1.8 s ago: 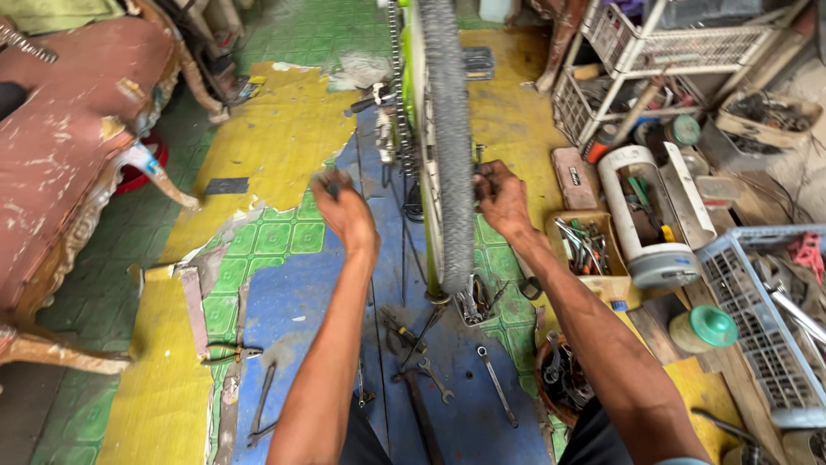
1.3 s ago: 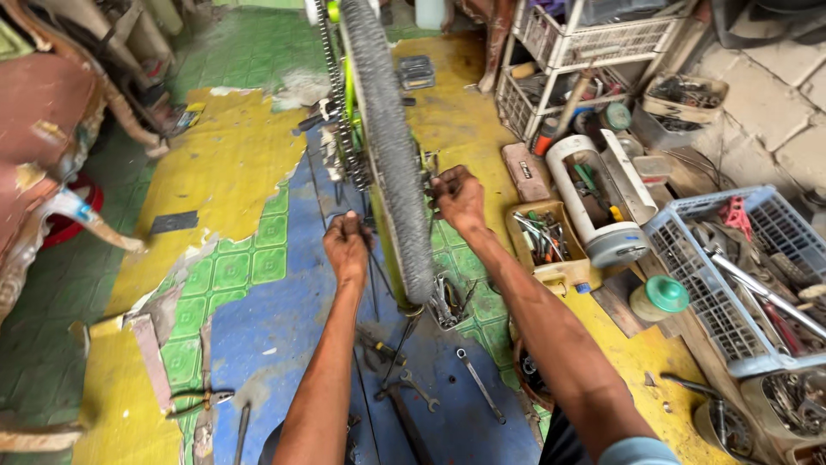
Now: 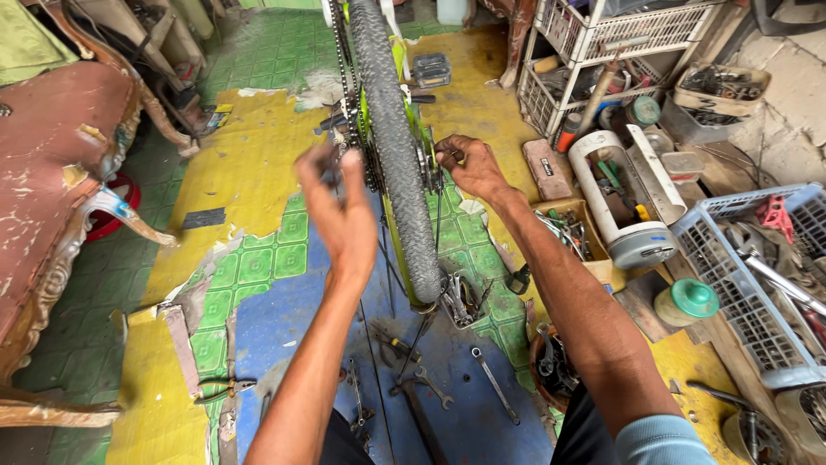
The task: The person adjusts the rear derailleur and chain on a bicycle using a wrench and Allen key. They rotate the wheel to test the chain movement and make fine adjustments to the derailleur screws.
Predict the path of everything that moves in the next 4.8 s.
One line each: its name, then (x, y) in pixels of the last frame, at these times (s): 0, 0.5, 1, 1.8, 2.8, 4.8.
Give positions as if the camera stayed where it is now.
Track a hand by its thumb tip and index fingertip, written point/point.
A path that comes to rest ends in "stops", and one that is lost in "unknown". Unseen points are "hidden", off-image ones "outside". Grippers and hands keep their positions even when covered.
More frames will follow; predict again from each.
lime green bicycle: (387, 142) (391, 140) (389, 135) (391, 133) (391, 132) (412, 162)
left hand: (351, 158)/(330, 148) (424, 100)/(359, 48) (424, 102)/(365, 46) (421, 104)/(359, 47) (419, 107)/(362, 46) (419, 109)/(378, 83)
right hand: (438, 157)/(436, 150) (450, 158)/(444, 148) (449, 161)/(441, 143) (444, 161)/(437, 143) (444, 163)/(445, 146) (477, 277)/(474, 278)

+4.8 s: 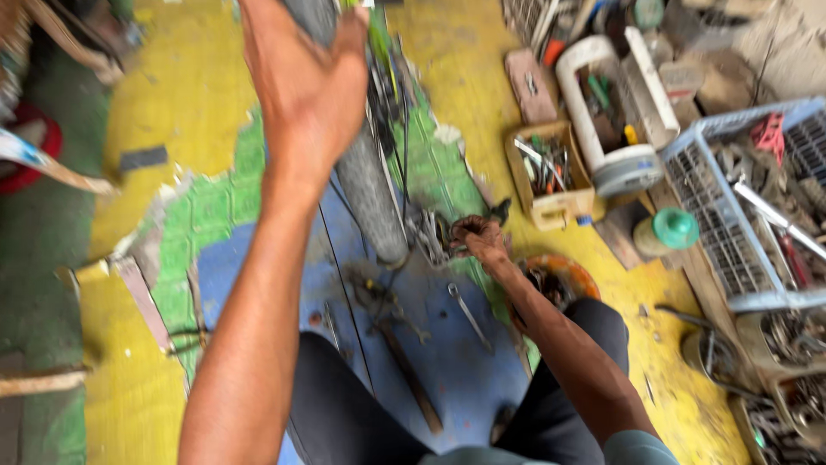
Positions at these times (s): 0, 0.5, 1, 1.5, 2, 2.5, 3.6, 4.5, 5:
lime green bicycle: (361, 90) (362, 97) (362, 104) (384, 93) (384, 93) (384, 93) (384, 93) (363, 87) (372, 90)
long silver combination wrench: (470, 316) (470, 316) (470, 316) (470, 316) (470, 316) (461, 318) (368, 240) (424, 345) (424, 345)
lime green fender with wire stays: (366, 202) (366, 202) (366, 202) (366, 202) (366, 202) (366, 202) (337, 197) (344, 203) (368, 213)
right hand: (449, 224)/(446, 225) (447, 287)/(442, 283) (415, 326)/(418, 327) (397, 338)/(399, 338) (406, 320)/(408, 309) (421, 310)/(427, 304) (322, 271)/(324, 275) (327, 211)/(363, 150) (349, 199)/(382, 164)

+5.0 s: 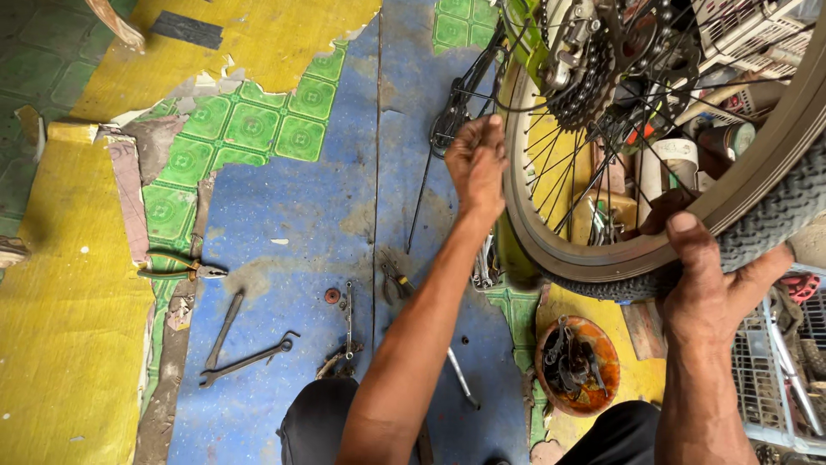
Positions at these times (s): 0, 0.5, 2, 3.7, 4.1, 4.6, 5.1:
lime green bicycle: (626, 103) (640, 100) (621, 95) (625, 54) (617, 63) (609, 73) (586, 59)
lime green fender with wire stays: (506, 220) (508, 214) hidden hidden (505, 209) (498, 196) hidden
left hand: (500, 119)/(499, 125) (527, 147)/(534, 143) (590, 205)/(563, 177) (684, 282)/(650, 244) (674, 282)/(649, 243) (666, 281)/(641, 254) (653, 281)/(636, 255)
right hand: (677, 225)/(733, 203) (681, 222)/(727, 191) (620, 231)/(639, 207) (578, 237)/(601, 251) (614, 251)/(580, 230) (599, 253)/(563, 233) (556, 231)/(542, 226)

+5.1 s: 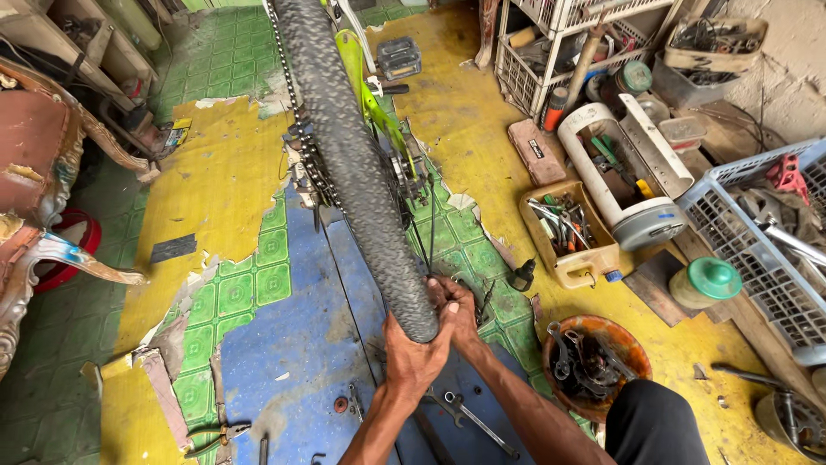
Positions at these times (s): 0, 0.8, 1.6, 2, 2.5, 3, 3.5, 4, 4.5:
lime green bicycle: (361, 155) (362, 154) (358, 157) (346, 161) (308, 190) (320, 198) (299, 217) (327, 203) (323, 192)
left hand: (456, 309)/(433, 294) (455, 310)/(434, 290) (456, 308)/(433, 292) (443, 319)/(418, 293) (434, 313)/(405, 290) (438, 314)/(413, 287) (373, 336)/(348, 291) (294, 216)/(292, 203) (299, 207)/(294, 195)
right hand: (430, 281)/(422, 280) (423, 300)/(422, 283) (476, 271)/(466, 277) (365, 237)/(373, 180) (311, 167)/(335, 179) (324, 175)/(351, 186) (322, 177)/(338, 183) (389, 164)/(387, 190) (316, 178)/(344, 182)

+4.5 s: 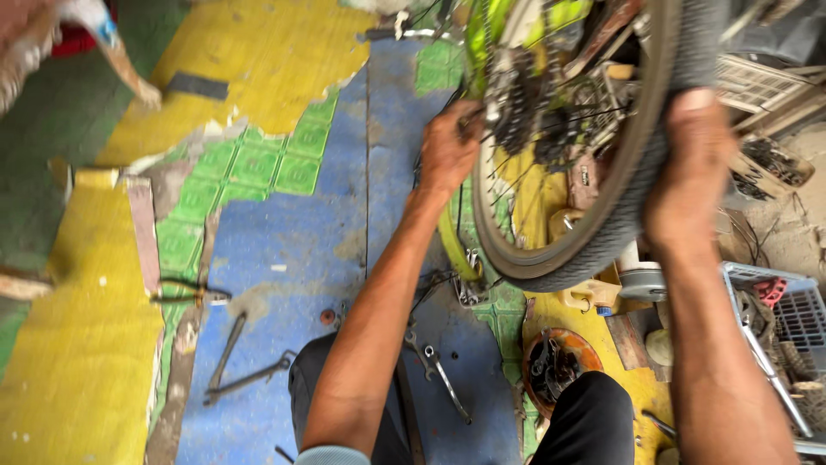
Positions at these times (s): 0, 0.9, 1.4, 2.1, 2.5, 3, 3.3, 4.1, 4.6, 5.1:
lime green bicycle: (568, 116) (610, 95) (643, 99) (652, 102) (629, 98) (626, 100) (625, 99) (612, 91) (644, 98) (591, 101)
left hand: (478, 117)/(479, 103) (487, 118)/(489, 106) (599, 126)/(568, 84) (561, 148)/(497, 65) (581, 114)/(551, 68) (565, 110)/(554, 76) (567, 112)/(553, 77) (578, 96)/(512, 50) (541, 123)/(491, 68) (481, 118)/(478, 107)
right hand: (699, 103)/(655, 119) (736, 108)/(705, 82) (744, 108)/(701, 84) (723, 104)/(702, 80) (741, 106)/(700, 83) (739, 110)/(702, 87) (737, 106)/(705, 84) (707, 112)/(666, 102) (723, 108)/(682, 98) (718, 107)/(675, 99)

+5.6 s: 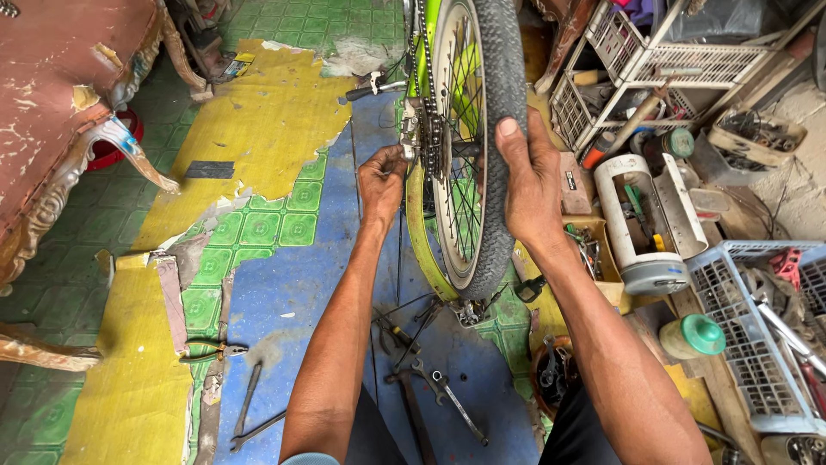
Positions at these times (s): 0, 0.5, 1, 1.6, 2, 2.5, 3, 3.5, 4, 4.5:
lime green bicycle: (462, 129) (465, 133) (466, 132) (467, 134) (473, 128) (483, 111) (514, 104) (522, 111) (509, 99) (466, 140)
left hand: (407, 156)/(407, 142) (408, 154)/(412, 147) (410, 156)/(413, 148) (407, 159)/(412, 148) (406, 161)/(413, 149) (412, 155)/(417, 153) (417, 137)/(432, 143) (423, 143)/(439, 151) (419, 142)/(429, 152) (399, 163)/(410, 151)
right hand: (507, 123)/(490, 116) (510, 125)/(500, 111) (511, 127)/(501, 109) (510, 127)/(499, 111) (511, 127)/(506, 108) (512, 132)/(509, 117) (524, 150)/(538, 116) (525, 160)/(547, 120) (521, 157)/(529, 125) (489, 150)/(492, 142)

